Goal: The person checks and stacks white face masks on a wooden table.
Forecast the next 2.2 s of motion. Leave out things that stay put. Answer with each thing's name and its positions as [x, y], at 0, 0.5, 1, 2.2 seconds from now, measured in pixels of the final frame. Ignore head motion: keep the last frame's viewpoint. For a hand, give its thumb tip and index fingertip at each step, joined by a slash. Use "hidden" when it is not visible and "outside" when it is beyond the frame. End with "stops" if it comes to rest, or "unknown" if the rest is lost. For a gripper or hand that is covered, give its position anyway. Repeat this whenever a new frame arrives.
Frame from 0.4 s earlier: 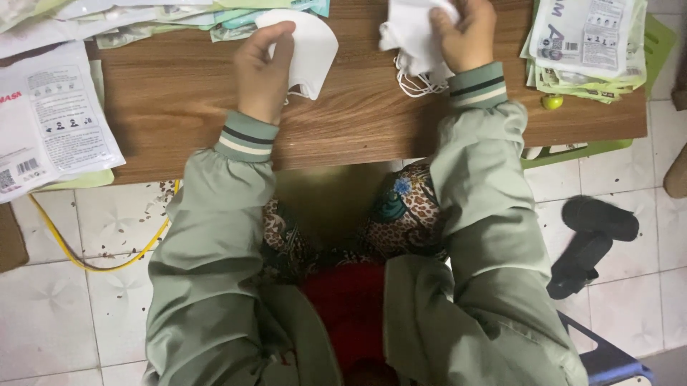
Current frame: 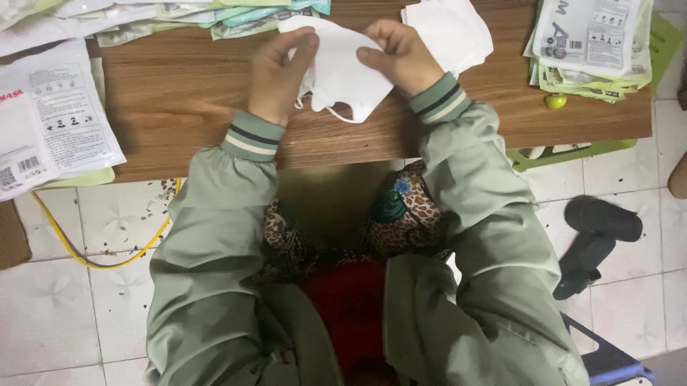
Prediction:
bunch of white face masks: [302, 54] [320, 64] [321, 64] [311, 66]
white face mask: [348, 69] [332, 65] [332, 65] [317, 64]
white face mask: [451, 32] [451, 32] [434, 33] [358, 68]
right hand: [359, 56]/[359, 44] [392, 31]/[395, 30] [430, 47]/[448, 6] [369, 49]/[370, 44]

